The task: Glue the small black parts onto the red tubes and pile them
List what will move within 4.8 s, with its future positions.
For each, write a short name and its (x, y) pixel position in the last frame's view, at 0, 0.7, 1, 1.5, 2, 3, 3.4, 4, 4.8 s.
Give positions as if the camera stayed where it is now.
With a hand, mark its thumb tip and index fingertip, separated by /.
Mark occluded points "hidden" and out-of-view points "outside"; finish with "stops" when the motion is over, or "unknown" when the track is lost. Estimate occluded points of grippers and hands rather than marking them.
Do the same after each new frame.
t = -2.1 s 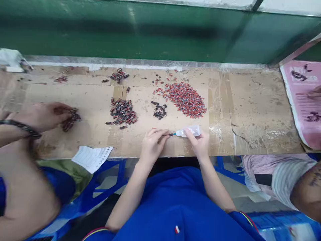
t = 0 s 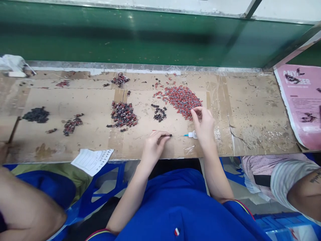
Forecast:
small black part: (171, 135) (166, 130) (159, 129) (151, 129) (161, 131) (166, 135) (168, 137) (167, 137) hidden
small red tube: hidden (171, 130) (165, 130) (154, 131) stops
small red tube: hidden hidden hidden hidden (164, 129) (167, 135) (169, 137) (168, 137) hidden
left hand: (168, 136)/(170, 136) (165, 133)/(167, 131) (157, 131)/(159, 129) (149, 132)/(149, 130) (161, 135)/(160, 131) (166, 138)/(167, 135) (166, 140)/(167, 138) (166, 141)/(168, 138) (144, 131)/(144, 128)
right hand: (191, 112)/(189, 112) (172, 131)/(169, 132) (172, 131)/(168, 131) (175, 127)/(173, 131) (162, 130)/(164, 129) (166, 136)/(169, 133) (170, 137)/(169, 136) (169, 139)/(167, 137) (183, 138)/(182, 129)

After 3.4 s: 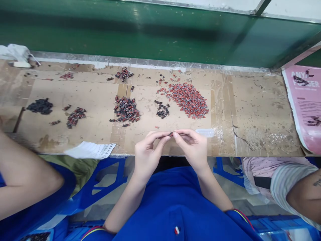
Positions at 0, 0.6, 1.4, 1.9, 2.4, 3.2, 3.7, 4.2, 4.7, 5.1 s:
clear glue bottle with teal tip: (204, 133) (204, 133) (204, 133) (204, 130) (209, 129) (193, 129) (193, 129) (192, 129) (199, 129) (198, 131)
left hand: (169, 137)/(170, 135) (169, 138)/(170, 135) (147, 127)/(146, 125) (162, 119)/(162, 118) (170, 131)/(172, 133) (170, 133)/(170, 127) (170, 133)/(169, 129) (170, 133)/(169, 129) (170, 132)/(171, 129) (169, 132)/(170, 132)
right hand: (174, 134)/(172, 133) (172, 136)/(171, 134) (186, 136)/(185, 127) (197, 136)/(200, 126) (205, 128)/(206, 125) (188, 125)/(188, 129) (189, 125)/(188, 129) (187, 126)/(187, 129) (196, 125)/(196, 127) (198, 123)/(199, 121)

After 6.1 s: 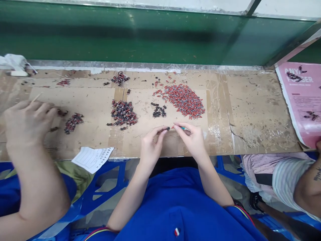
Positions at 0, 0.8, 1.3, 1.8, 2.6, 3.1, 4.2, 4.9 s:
clear glue bottle with teal tip: (185, 130) (185, 130) (185, 130) (194, 131) (202, 125) (191, 130) (190, 130) (196, 130)
small black part: hidden hidden hidden hidden (158, 120) (172, 134) (172, 134) (168, 133)
left hand: (166, 131)/(168, 128) (172, 133)/(170, 130) (167, 133)/(166, 131) (150, 118)/(148, 116) (156, 121)/(158, 122) (169, 136)/(171, 129) (170, 135)/(170, 131) (166, 134)/(169, 132)
right hand: (175, 126)/(170, 125) (172, 131)/(168, 131) (173, 133)/(170, 125) (192, 135)/(194, 130) (201, 122)/(198, 125) (188, 129)/(188, 131) (186, 128)/(186, 132) (192, 129)/(197, 124)

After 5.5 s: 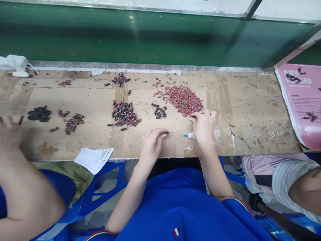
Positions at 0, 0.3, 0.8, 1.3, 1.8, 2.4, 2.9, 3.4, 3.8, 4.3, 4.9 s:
small black part: (167, 133) (169, 131) (172, 126) (172, 125) (173, 126) (172, 127) (172, 127) (171, 125) (171, 126) (170, 126) hidden
small red tube: (189, 116) (187, 117) (175, 124) (173, 124) (175, 125) (174, 126) (173, 127) (172, 125) (172, 126) (171, 126) hidden
left hand: (164, 134)/(168, 133) (167, 133)/(169, 132) (172, 128)/(171, 126) (173, 128)/(172, 126) (176, 129)/(174, 126) (173, 129)/(172, 126) (174, 129)/(172, 127) (173, 128)/(172, 126) (172, 128)/(171, 126) (172, 126)/(170, 125) (132, 122)/(136, 118)
right hand: (191, 116)/(188, 117) (187, 118)/(186, 118) (174, 122)/(176, 123) (171, 125)/(173, 125) (174, 123)/(176, 125) (173, 125)/(176, 129) (173, 127)/(174, 129) (172, 127)/(172, 129) (172, 126)/(172, 128) (173, 126)/(171, 128) (190, 119)/(186, 118)

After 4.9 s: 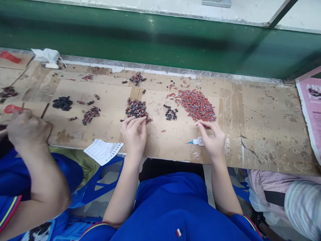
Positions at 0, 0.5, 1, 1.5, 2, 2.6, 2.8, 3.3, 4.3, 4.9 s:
clear glue bottle with teal tip: (199, 141) (206, 141) (212, 139) (210, 140) (201, 138) (203, 138) (202, 138) (208, 138) (211, 131) (211, 131)
small black part: hidden hidden (178, 130) (180, 138) (180, 138) (180, 138) (180, 138) (180, 137) (175, 131) (177, 135)
small red tube: hidden hidden hidden hidden hidden hidden hidden hidden (185, 129) (179, 135)
left hand: (144, 121)/(147, 118) (167, 121)/(170, 120) (177, 130)/(180, 130) (179, 139)/(181, 135) (178, 139)/(179, 134) (178, 138)/(179, 135) (178, 138)/(179, 135) (176, 137)/(180, 135) (173, 132)/(177, 132) (175, 135)/(177, 134)
right hand: (200, 125)/(197, 124) (199, 146)/(199, 133) (205, 144)/(208, 135) (204, 137)/(204, 139) (196, 135)/(196, 138) (197, 135)/(197, 138) (195, 135)/(196, 137) (202, 135)/(204, 133) (186, 128)/(182, 130) (179, 134)/(177, 134)

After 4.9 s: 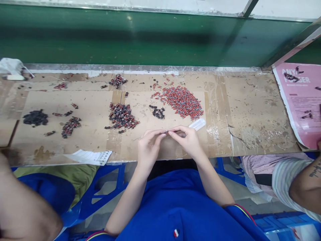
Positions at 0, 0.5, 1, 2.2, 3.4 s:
left hand: (164, 133)/(166, 133) (167, 134)/(167, 132) (169, 137)/(168, 134) (100, 121)/(100, 116) (103, 108)/(79, 105)
right hand: (168, 132)/(166, 132) (169, 132)/(167, 134) (169, 136)/(169, 137) (194, 137)/(197, 118) (190, 130)/(191, 122)

